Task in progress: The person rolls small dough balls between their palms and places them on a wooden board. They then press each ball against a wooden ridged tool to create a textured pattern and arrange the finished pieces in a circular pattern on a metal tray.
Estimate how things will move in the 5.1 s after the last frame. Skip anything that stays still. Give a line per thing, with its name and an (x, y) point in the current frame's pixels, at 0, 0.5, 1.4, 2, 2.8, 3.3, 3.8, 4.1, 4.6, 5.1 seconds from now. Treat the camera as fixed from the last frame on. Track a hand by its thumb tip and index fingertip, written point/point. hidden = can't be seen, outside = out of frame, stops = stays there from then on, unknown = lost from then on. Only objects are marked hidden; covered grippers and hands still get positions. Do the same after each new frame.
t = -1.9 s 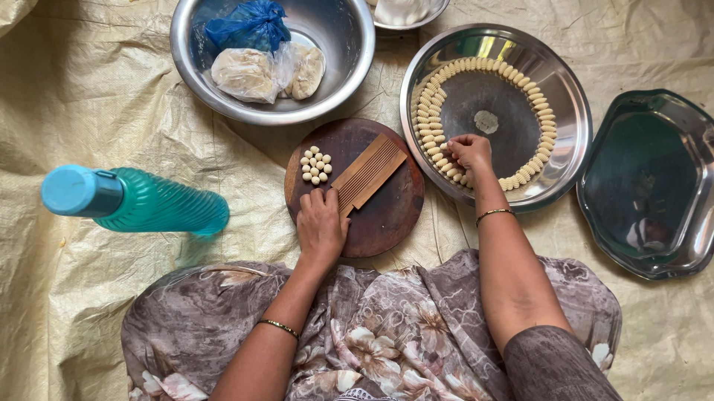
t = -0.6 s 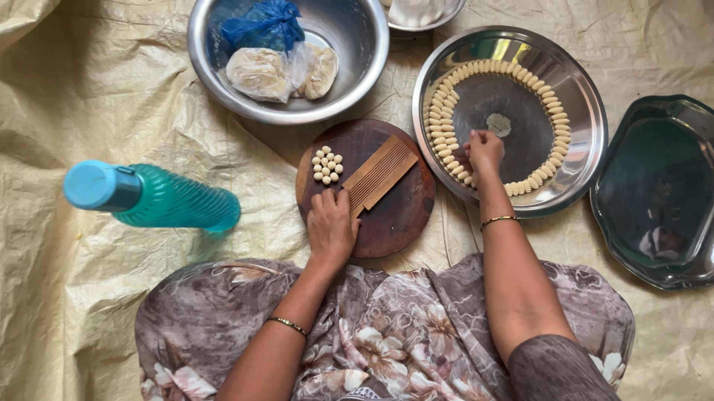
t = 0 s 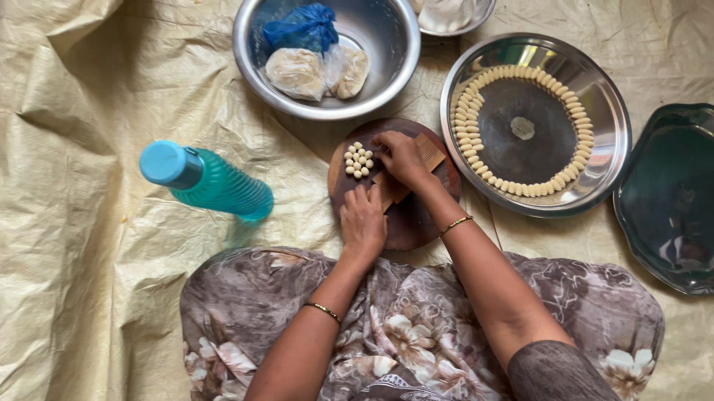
small dough ball: (369, 155) (382, 148) (391, 192) (397, 177) (407, 169) (414, 163) (419, 161) (426, 157) (515, 127) (515, 127)
right hand: (376, 154)/(374, 141) (387, 149)/(383, 141) (384, 192)/(398, 182) (388, 183)/(408, 170) (401, 169)/(420, 161) (411, 163)/(429, 158) (421, 149)/(424, 149) (416, 163)/(422, 158) (496, 157)/(497, 156) (502, 147)/(504, 140)

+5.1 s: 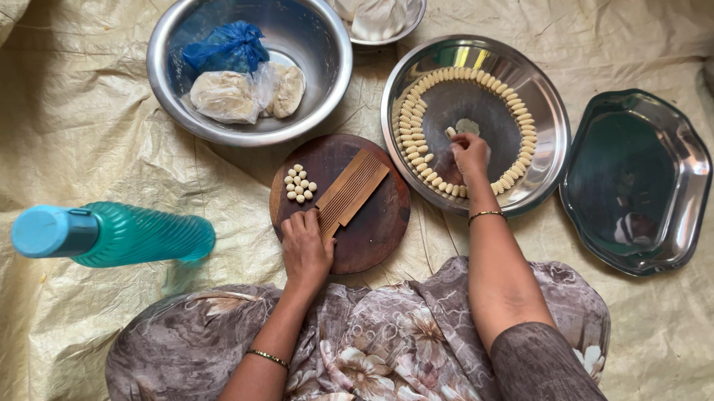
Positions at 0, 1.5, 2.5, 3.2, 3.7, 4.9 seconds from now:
right hand: (450, 148)/(451, 141) outside (434, 161)/(435, 152) (425, 157)/(428, 152) (433, 156)/(433, 155) (459, 138)/(461, 135)

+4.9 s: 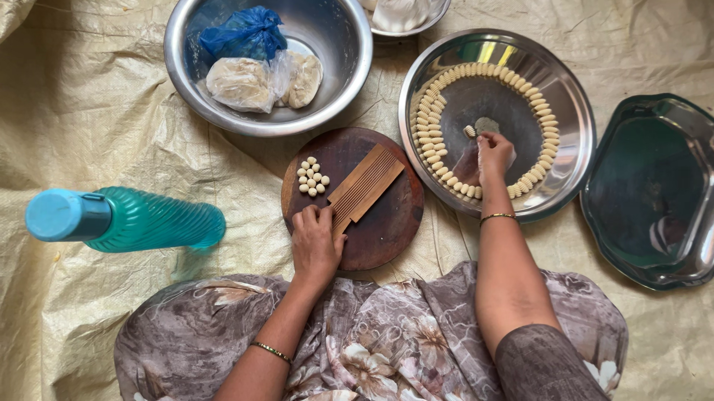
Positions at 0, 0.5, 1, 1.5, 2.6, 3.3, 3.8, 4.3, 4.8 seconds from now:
small dough ball: (470, 131) (473, 128) (452, 158) (450, 158) (447, 156) (445, 159) stops
small dough ball: hidden hidden hidden hidden hidden (314, 169) (318, 168) (332, 204) (341, 206)
right hand: (479, 138)/(482, 134) (469, 131)/(475, 128) (453, 161)/(453, 154) (450, 163)/(453, 152) (448, 159)/(453, 153) (414, 133)/(414, 126) (327, 183)/(323, 167) (335, 201)/(344, 197) (334, 210)/(354, 190)

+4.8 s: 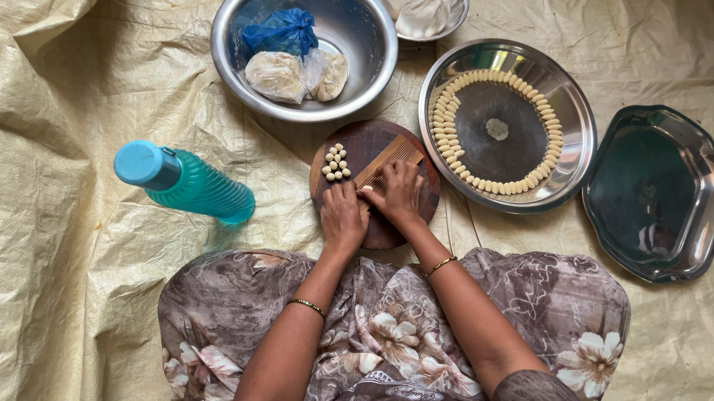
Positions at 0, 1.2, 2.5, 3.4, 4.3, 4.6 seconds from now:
small dough ball: (367, 189) (380, 176) (398, 161) (463, 158) stops
right hand: (360, 193)/(379, 175) (380, 172)/(399, 170) (397, 159)/(400, 158) (466, 153)/(467, 156) (467, 155)/(467, 154) (474, 147)/(474, 145)

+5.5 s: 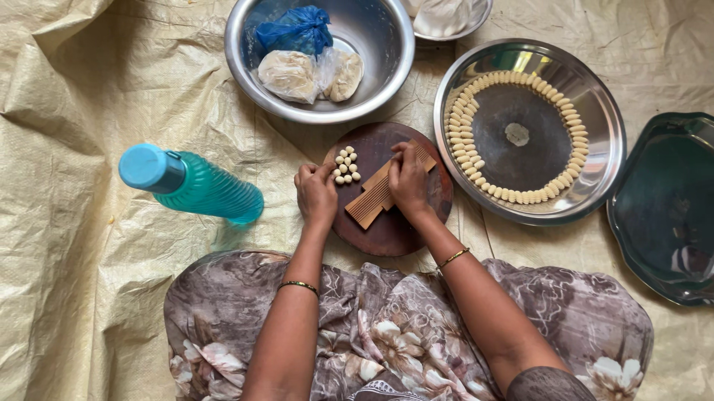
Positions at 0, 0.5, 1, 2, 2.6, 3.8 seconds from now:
wooden ridged comb: (386, 189) (385, 193) (389, 184) (402, 180) (407, 188) (396, 183)
small dough ball: (336, 173) (333, 175) (348, 177) (373, 186) (388, 198) (389, 189)
left hand: (332, 178)/(332, 166) (331, 178)/(327, 173) (348, 178)/(349, 167) (373, 186)/(378, 184) (389, 231)/(364, 207) (377, 223)/(358, 203)
right hand: (394, 160)/(397, 149) (405, 153)/(412, 142) (408, 157)/(413, 149) (379, 193)/(379, 179) (387, 197)/(399, 195) (387, 182)/(405, 178)

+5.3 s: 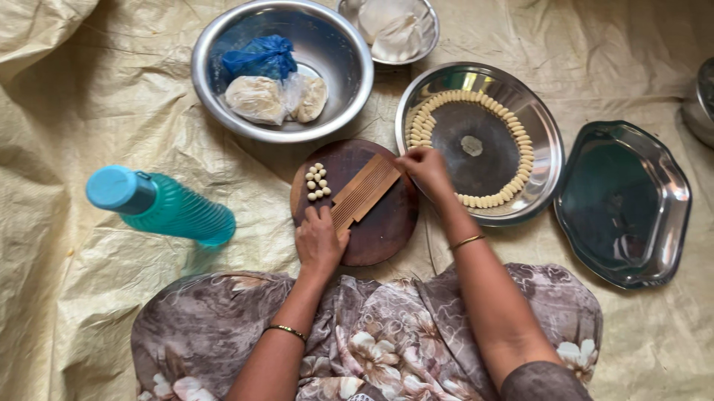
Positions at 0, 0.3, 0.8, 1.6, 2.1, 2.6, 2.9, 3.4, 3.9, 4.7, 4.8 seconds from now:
small dough ball: (398, 162) (454, 178) (448, 177) stops
small dough ball: (311, 196) (311, 196) (311, 196) (311, 196) (311, 196) (311, 196) (311, 196) (311, 198) (322, 191) (349, 203) (348, 201)
left hand: (347, 234)/(325, 216) (347, 234)/(324, 218) (348, 234)/(326, 218) (348, 234)/(327, 217) (349, 235)/(327, 218) (349, 235)/(327, 218) (338, 214)/(309, 202) (315, 206)/(304, 193) (320, 193)/(327, 195) (348, 235)/(327, 214) (346, 234)/(327, 214)
right hand: (401, 161)/(405, 160) (454, 170)/(456, 174) (449, 173)/(451, 173) (449, 171)/(451, 171) (452, 178)/(453, 173) (449, 181)/(452, 175) (441, 156)/(445, 149) (361, 183)/(361, 182) (328, 201)/(327, 184) (342, 209)/(356, 189) (342, 208)/(357, 180)

